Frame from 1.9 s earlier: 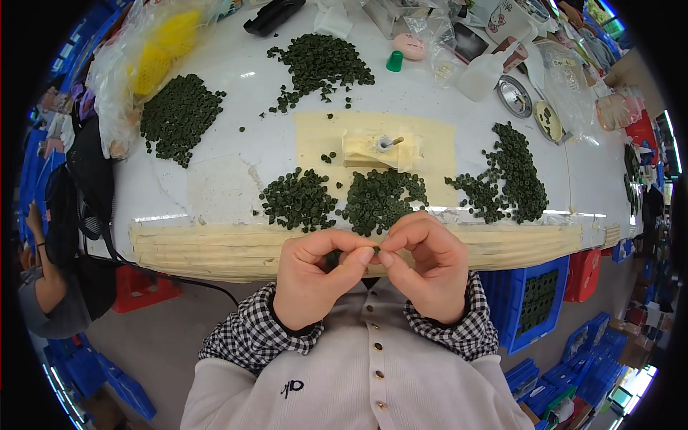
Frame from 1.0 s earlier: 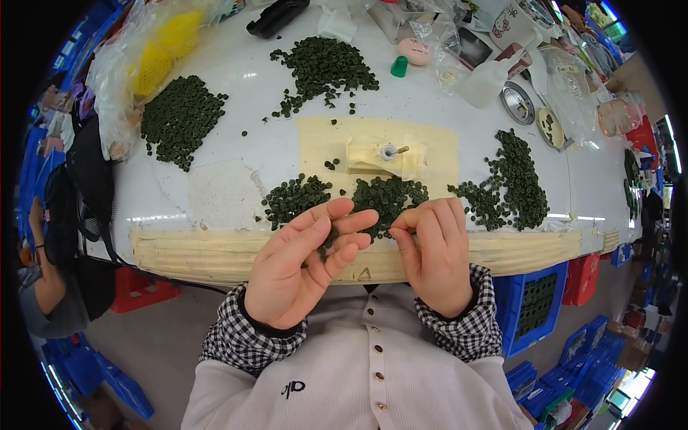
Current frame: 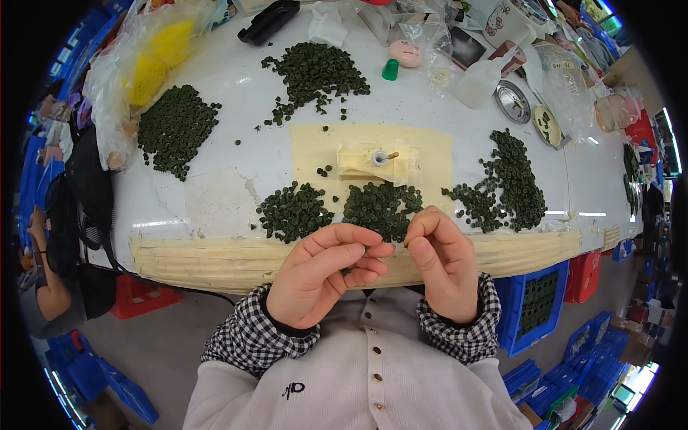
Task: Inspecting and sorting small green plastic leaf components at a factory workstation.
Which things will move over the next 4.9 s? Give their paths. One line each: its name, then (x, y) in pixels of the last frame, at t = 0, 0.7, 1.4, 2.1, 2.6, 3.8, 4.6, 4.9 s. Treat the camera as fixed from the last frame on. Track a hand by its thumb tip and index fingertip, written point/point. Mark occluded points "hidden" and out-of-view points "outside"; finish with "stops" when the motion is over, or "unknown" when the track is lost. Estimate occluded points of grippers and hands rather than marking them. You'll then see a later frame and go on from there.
small green plastic leaf piece: (405, 244) (399, 246) (375, 251) (382, 260) (382, 261) hidden hidden hidden
left hand: (353, 243)/(374, 236) (364, 254)/(381, 239) (368, 261)/(373, 242) (370, 266)/(376, 260) (370, 266)/(375, 262) (313, 243)/(334, 221) (347, 243)/(372, 237) (345, 241)/(370, 239)
right hand: (411, 242)/(409, 242) (403, 248)/(405, 245) (385, 263)/(390, 256) (394, 264)/(397, 257) (392, 266)/(392, 255) (382, 239)/(387, 231) (403, 243)/(399, 229) (400, 250)/(400, 236)

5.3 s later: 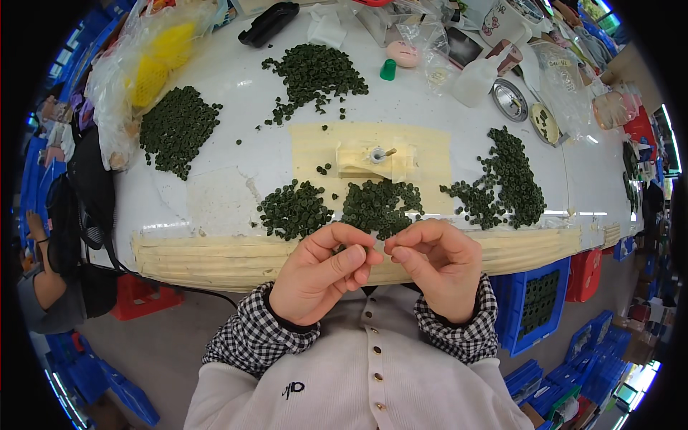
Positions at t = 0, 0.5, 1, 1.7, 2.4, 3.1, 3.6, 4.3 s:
small green plastic leaf piece: (387, 253) (382, 254) (382, 253) (384, 264) (381, 267) (377, 263) (294, 215) hidden
handful of green plastic leaf pieces: hidden (341, 254) (341, 256) (344, 261) (337, 264) (332, 265) (255, 238) (319, 254)
left hand: (354, 251)/(369, 242) (365, 258)/(372, 248) (368, 258)/(373, 249) (372, 262)/(382, 257) (371, 271)/(376, 267) (368, 266)/(374, 260) (284, 221)/(289, 219) (311, 227)/(333, 219)
right hand: (398, 253)/(398, 241) (391, 257)/(391, 245) (393, 258)/(397, 249) (388, 270)/(390, 257) (387, 275)/(395, 264) (387, 269)/(390, 260) (396, 243)/(400, 235) (384, 234)/(384, 228)

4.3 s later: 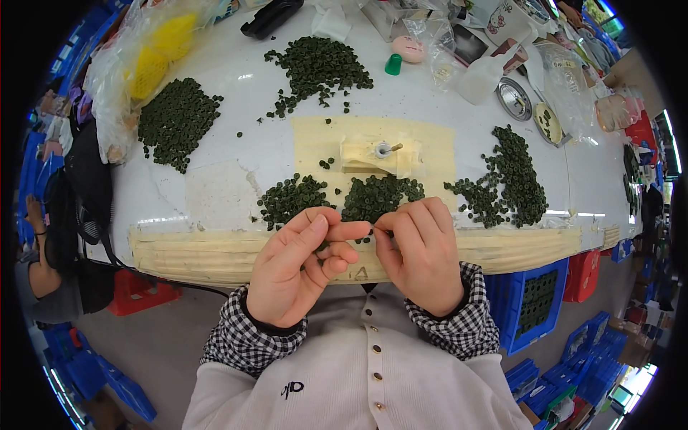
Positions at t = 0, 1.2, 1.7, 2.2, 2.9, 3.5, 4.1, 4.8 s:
small green plastic leaf piece: (373, 227) (391, 233) (385, 244) (373, 240) (384, 258) (382, 263) (377, 257) hidden
handful of green plastic leaf pieces: (321, 250) hidden hidden hidden hidden (337, 262) (334, 260) (295, 253)
left hand: (313, 222)/(336, 214) (349, 232)/(371, 226) (356, 239)/(373, 238) (357, 230)/(375, 235) (370, 247)/(383, 252) (368, 266)/(378, 261) (368, 262)/(373, 254) (292, 214)/(313, 197)
right hand: (387, 231)/(388, 224) (399, 240)/(400, 223) (393, 249)/(399, 241) (387, 249)/(388, 240) (386, 261)/(396, 252) (387, 267)/(397, 258) (386, 262)/(392, 253) (377, 242)/(379, 235)

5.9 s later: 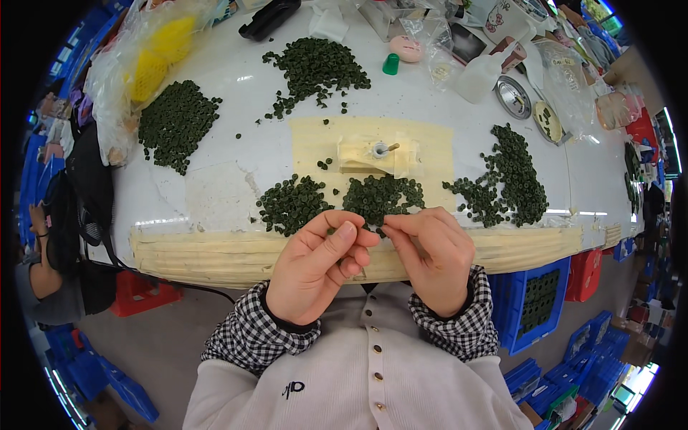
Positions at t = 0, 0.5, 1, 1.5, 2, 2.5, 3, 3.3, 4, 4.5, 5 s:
small green plastic leaf piece: (382, 229) (385, 233) (386, 237) (381, 240) (377, 243) (368, 238) (369, 242) (370, 243) (380, 268) (378, 262) (373, 257)
handful of green plastic leaf pieces: hidden hidden (339, 245) (333, 245) (329, 246) (323, 245) (321, 248) (323, 249) (335, 268) (331, 266) (329, 264)
left hand: (341, 223)/(363, 221) (355, 237)/(373, 222) (362, 250)/(371, 230) (373, 255)/(368, 237) (373, 252)/(368, 238) (363, 250)/(361, 237) (363, 251)/(360, 241) (367, 252)/(364, 242) (374, 274)/(380, 267) (368, 266)/(373, 262) (364, 261)/(368, 255)
right hand: (393, 233)/(396, 222) (393, 241)/(394, 229) (397, 242)/(392, 228) (393, 245)/(386, 229) (390, 249)/(382, 234) (388, 259)/(375, 239) (391, 257)/(374, 236) (388, 259)/(376, 242) (386, 274)/(393, 260) (391, 265)/(389, 255) (385, 259)/(385, 248)

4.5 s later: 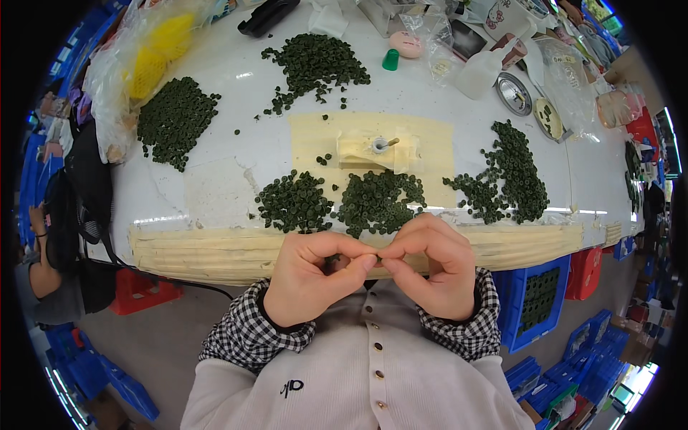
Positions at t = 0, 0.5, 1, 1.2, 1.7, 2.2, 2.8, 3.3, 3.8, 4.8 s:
small green plastic leaf piece: hidden hidden hidden hidden hidden (383, 229) (379, 237) (378, 238) (385, 255) (378, 260)
handful of green plastic leaf pieces: (330, 262) (329, 260) (279, 236) hidden hidden hidden (329, 248) (327, 251) (344, 251) (333, 259)
left hand: (368, 262)/(373, 258) (363, 257)/(368, 252) (273, 210)/(289, 214) (283, 214)/(307, 201) (359, 225)/(382, 227) (360, 236)/(372, 217) (370, 249)/(372, 230) (370, 249)/(372, 231) (372, 261)/(381, 244) (366, 261)/(373, 263)
right hand: (391, 261)/(389, 251) (385, 255)/(385, 244) (380, 235)/(387, 228) (381, 229)/(388, 221) (404, 227)/(401, 215) (397, 242)/(398, 232) (390, 245)/(392, 234) (390, 242)/(388, 228) (393, 261)/(395, 247) (381, 265)/(393, 256)

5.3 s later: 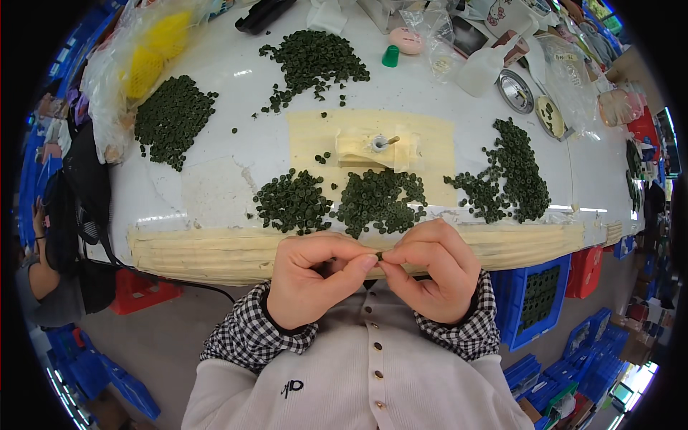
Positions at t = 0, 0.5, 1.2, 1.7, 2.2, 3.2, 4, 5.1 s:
small green plastic leaf piece: hidden hidden hidden hidden hidden (391, 215) (383, 228) (370, 234)
handful of green plastic leaf pieces: hidden hidden hidden (278, 237) (309, 275) hidden hidden hidden
left hand: (366, 263)/(372, 259) (366, 262)/(371, 258) (365, 258)/(370, 253) (274, 211)/(291, 215) (319, 235)/(346, 224) (337, 237)/(357, 225) (345, 235)/(361, 221) (354, 235)/(359, 226)
right hand: (387, 261)/(394, 251) (387, 261)/(396, 255) (383, 260)/(387, 253) (395, 229)/(401, 222) (390, 223)/(391, 216) (405, 224)/(405, 214) (395, 237)/(396, 224) (380, 242)/(376, 223)

